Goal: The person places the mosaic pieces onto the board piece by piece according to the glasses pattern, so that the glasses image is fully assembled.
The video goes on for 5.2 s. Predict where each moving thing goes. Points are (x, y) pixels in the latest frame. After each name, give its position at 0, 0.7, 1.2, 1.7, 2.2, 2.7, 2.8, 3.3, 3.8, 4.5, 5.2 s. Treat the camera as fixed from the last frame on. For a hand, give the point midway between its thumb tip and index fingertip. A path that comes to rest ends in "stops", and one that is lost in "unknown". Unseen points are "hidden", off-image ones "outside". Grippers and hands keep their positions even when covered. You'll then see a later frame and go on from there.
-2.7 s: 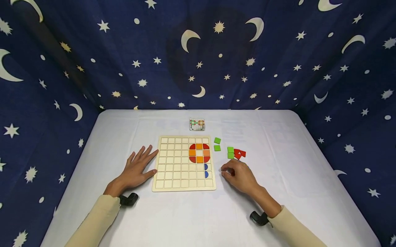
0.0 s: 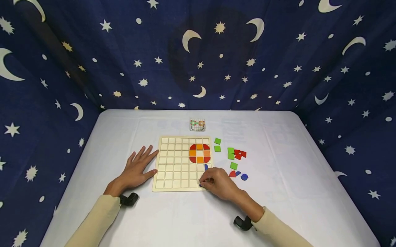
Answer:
green square tile: (231, 150) (231, 150) (231, 150) (231, 150) (231, 150) (229, 150) (230, 150) (207, 148) (184, 154) stops
right hand: (200, 186) (202, 186) (202, 186) (222, 162) (232, 154) (230, 151) (230, 151) (206, 150) (185, 157) (186, 156) (211, 154)

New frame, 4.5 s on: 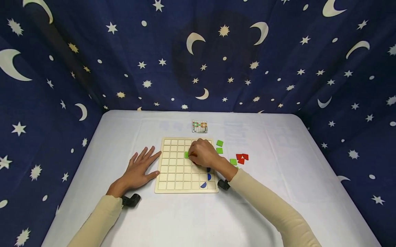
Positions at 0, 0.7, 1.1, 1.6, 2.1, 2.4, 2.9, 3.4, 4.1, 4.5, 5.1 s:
green square tile: (220, 150) (220, 150) (219, 151) (219, 154) (188, 150) (178, 154) stops
red quarter-circle tile: (239, 156) (239, 156) (239, 156) (239, 156) (239, 156) (239, 156) (239, 156) (239, 156) (240, 156) (240, 156) (221, 153)
right hand: (189, 157) (213, 156) (222, 155) (219, 154) (186, 152) (178, 156) (181, 158) (199, 160) (241, 159) (238, 157) (221, 155)

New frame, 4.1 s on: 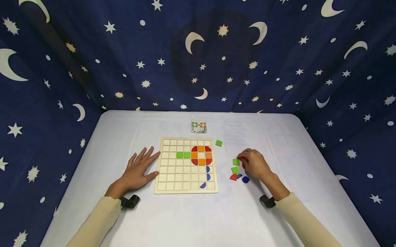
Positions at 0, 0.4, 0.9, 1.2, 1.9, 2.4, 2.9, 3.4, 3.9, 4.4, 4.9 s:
red quarter-circle tile: (239, 156) (239, 156) (220, 153) (214, 144) (181, 147) stops
green square tile: (219, 143) (219, 143) (219, 143) (219, 143) (219, 143) (219, 143) (219, 143) (218, 143) (213, 139) (171, 148) (173, 148)
right hand: (240, 159) (237, 157) (221, 155) (212, 144) (180, 146) (179, 148) (188, 146) (212, 145) (211, 143) (169, 148) (174, 150)

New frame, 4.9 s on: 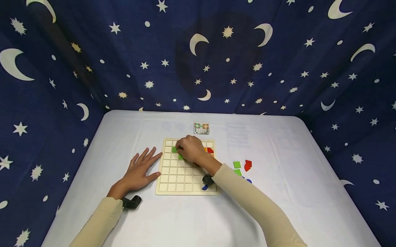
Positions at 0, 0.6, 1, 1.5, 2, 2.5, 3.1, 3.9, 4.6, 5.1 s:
red quarter-circle tile: (249, 163) (249, 163) (250, 164) (251, 164) (250, 165) (245, 154) (198, 143) (168, 149) stops
right hand: (176, 151) (206, 155) (228, 161) (249, 166) (250, 168) (240, 158) (198, 143) (167, 147) (167, 150) (174, 151)

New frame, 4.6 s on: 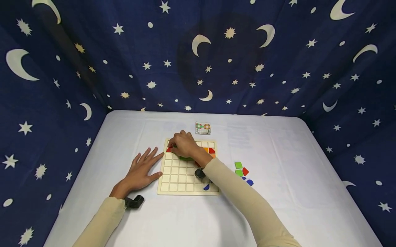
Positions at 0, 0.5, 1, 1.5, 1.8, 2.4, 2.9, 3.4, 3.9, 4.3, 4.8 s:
green square tile: (238, 165) (238, 165) (238, 166) (238, 166) (238, 166) (224, 163) (180, 156) (169, 156) stops
right hand: (169, 150) (176, 151) (202, 159) (226, 164) (234, 169) (221, 165) (178, 160) (167, 159) (168, 158) (174, 159) (205, 164)

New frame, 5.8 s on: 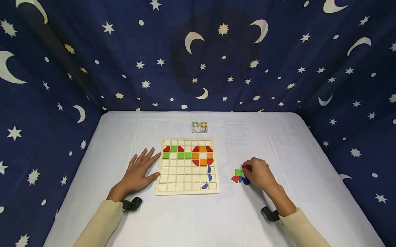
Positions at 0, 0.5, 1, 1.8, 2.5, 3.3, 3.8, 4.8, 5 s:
red quarter-circle tile: (246, 167) (232, 160) (193, 157) (165, 163) stops
green square tile: (238, 173) (238, 173) (238, 173) (238, 173) (238, 173) (235, 172) (236, 172) (237, 157) (236, 157)
right hand: (245, 170) (230, 162) (191, 159) (162, 165) (176, 166) (230, 175) (235, 175) (240, 161) (238, 160)

